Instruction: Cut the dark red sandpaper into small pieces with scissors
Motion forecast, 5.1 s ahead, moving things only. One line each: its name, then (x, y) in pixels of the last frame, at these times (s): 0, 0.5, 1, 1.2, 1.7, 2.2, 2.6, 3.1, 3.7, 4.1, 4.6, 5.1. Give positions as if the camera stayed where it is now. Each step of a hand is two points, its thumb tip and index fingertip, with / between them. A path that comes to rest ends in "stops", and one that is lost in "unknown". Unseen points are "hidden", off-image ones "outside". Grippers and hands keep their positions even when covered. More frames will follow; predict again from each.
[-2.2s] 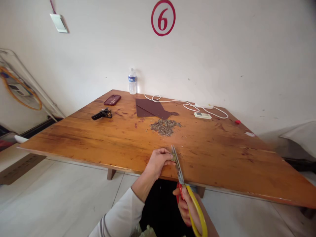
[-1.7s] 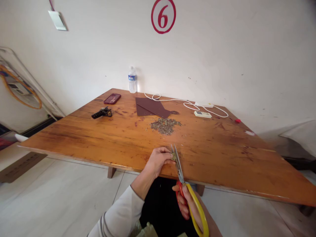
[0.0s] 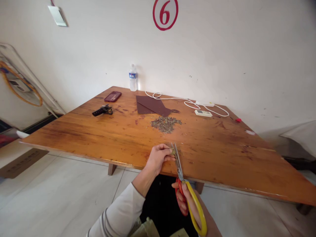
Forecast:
right hand: (181, 181)/(172, 186) (181, 180)/(173, 189) (181, 182)/(171, 187) (180, 182)/(171, 188) (180, 183)/(171, 190) (181, 182)/(170, 188) (179, 183)/(169, 188) (179, 183)/(169, 189) (180, 182)/(170, 187) (181, 183)/(174, 193) (182, 182)/(174, 189) (182, 184)/(171, 190)

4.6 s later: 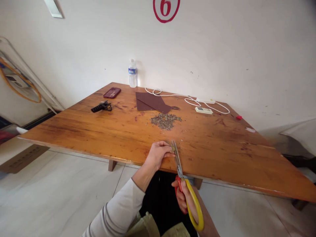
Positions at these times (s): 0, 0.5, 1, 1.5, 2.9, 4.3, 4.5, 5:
right hand: (181, 178)/(173, 185) (181, 180)/(170, 185) (177, 180)/(170, 187) (178, 179)/(168, 184) (178, 179)/(168, 185) (179, 179)/(167, 185) (178, 179)/(168, 185) (177, 179)/(169, 189)

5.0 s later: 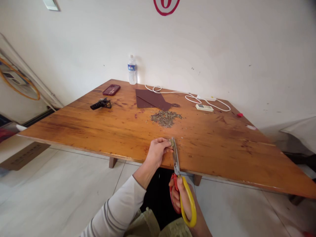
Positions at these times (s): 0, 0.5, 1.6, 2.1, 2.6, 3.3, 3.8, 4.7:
right hand: (178, 176)/(169, 186) (180, 176)/(169, 182) (182, 177)/(173, 184) (182, 178)/(175, 188) (182, 178)/(175, 186) (184, 177)/(175, 185) (183, 177)/(178, 187) (182, 179)/(177, 189)

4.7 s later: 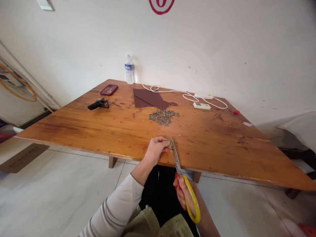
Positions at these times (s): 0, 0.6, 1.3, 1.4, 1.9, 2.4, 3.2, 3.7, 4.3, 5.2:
right hand: (179, 175)/(175, 186) (178, 175)/(172, 183) (180, 176)/(171, 184) (179, 176)/(170, 182) (179, 175)/(172, 184) (178, 177)/(170, 182) (178, 177)/(171, 186) (178, 176)/(168, 182) (178, 175)/(170, 184) (177, 176)/(173, 185)

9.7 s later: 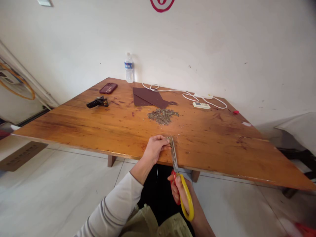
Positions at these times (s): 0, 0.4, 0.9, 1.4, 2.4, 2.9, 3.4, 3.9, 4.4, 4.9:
right hand: (176, 175)/(169, 180) (177, 173)/(171, 183) (177, 175)/(167, 180) (176, 174)/(170, 183) (177, 174)/(172, 185) (178, 175)/(172, 181) (178, 176)/(173, 184) (180, 176)/(173, 181) (180, 176)/(172, 184) (181, 176)/(174, 184)

